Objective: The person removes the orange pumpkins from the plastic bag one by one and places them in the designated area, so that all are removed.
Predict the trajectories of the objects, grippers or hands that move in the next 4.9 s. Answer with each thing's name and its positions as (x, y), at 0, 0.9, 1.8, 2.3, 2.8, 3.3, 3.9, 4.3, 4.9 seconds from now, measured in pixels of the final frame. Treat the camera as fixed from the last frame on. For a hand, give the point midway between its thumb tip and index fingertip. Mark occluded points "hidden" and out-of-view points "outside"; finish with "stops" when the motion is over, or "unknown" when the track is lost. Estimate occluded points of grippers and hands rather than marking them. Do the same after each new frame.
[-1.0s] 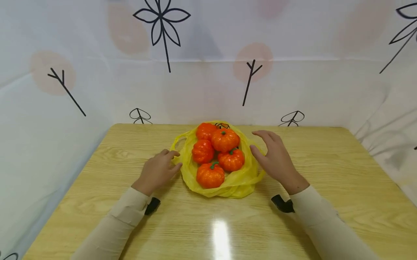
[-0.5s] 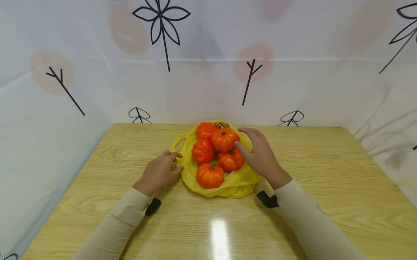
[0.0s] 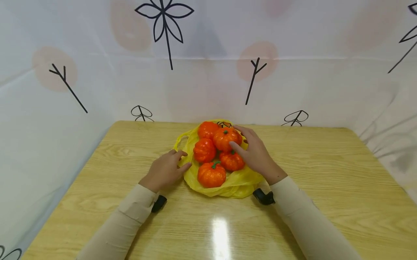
small orange pumpkin: (226, 139) (227, 141) (227, 141) (234, 138) (241, 135) (250, 132) (261, 130) (267, 129) (271, 135)
right hand: (237, 135) (233, 140) (234, 142) (241, 139) (248, 138) (257, 134) (268, 129) (274, 128) (278, 133)

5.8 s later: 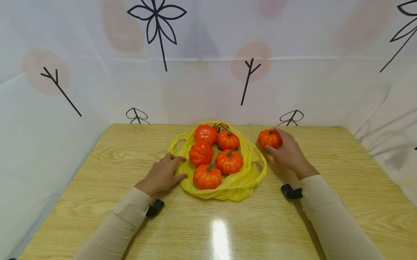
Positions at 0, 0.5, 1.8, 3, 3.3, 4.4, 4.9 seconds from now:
right hand: (277, 137) (277, 138) (277, 141) (250, 143) (241, 152) (232, 166) (233, 166)

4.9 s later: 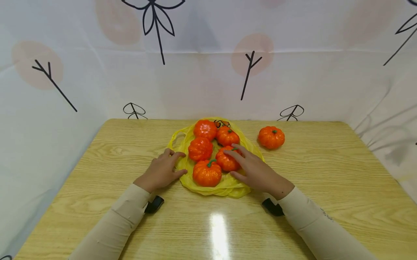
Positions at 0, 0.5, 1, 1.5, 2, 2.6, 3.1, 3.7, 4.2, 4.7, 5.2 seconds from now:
small orange pumpkin: (228, 159) (228, 160) (230, 161) (232, 160) (238, 157) (244, 147) (253, 139) (272, 131) (284, 126) (291, 125) (300, 126)
right hand: (233, 163) (233, 165) (235, 166) (237, 165) (243, 162) (250, 151) (259, 143) (278, 133) (289, 129) (297, 125) (306, 125)

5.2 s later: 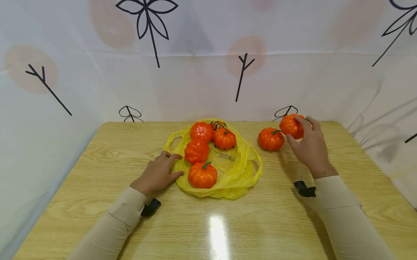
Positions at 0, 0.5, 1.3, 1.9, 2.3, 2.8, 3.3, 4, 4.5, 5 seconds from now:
small orange pumpkin: (293, 126) (295, 131) (295, 138) (296, 139) stops
right hand: (299, 125) (302, 129) (301, 136) (300, 138) (299, 133) (287, 133) (268, 139) (244, 151) (226, 162) (214, 171)

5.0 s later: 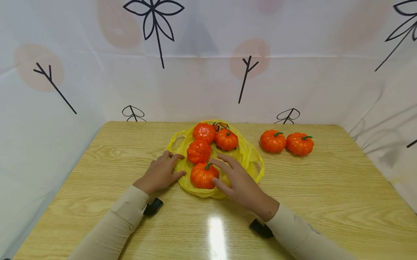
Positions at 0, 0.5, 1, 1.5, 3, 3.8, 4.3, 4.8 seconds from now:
small orange pumpkin: (205, 176) (205, 176) (205, 176) (204, 177) (205, 178) (213, 169) (224, 156) (243, 141)
right hand: (216, 171) (207, 176) (206, 182) (206, 183) (210, 185) (221, 175) (233, 163) (252, 147)

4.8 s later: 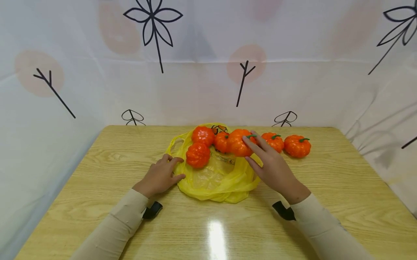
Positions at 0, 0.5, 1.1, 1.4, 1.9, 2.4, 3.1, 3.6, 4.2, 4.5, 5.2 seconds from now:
small orange pumpkin: (241, 143) (266, 132) (288, 128) (297, 130) (313, 129) (325, 134) (321, 143) stops
right hand: (250, 149) (274, 137) (295, 131) (305, 132) (321, 130) (333, 133) (331, 144) (326, 146) (326, 141) (324, 139) (295, 141)

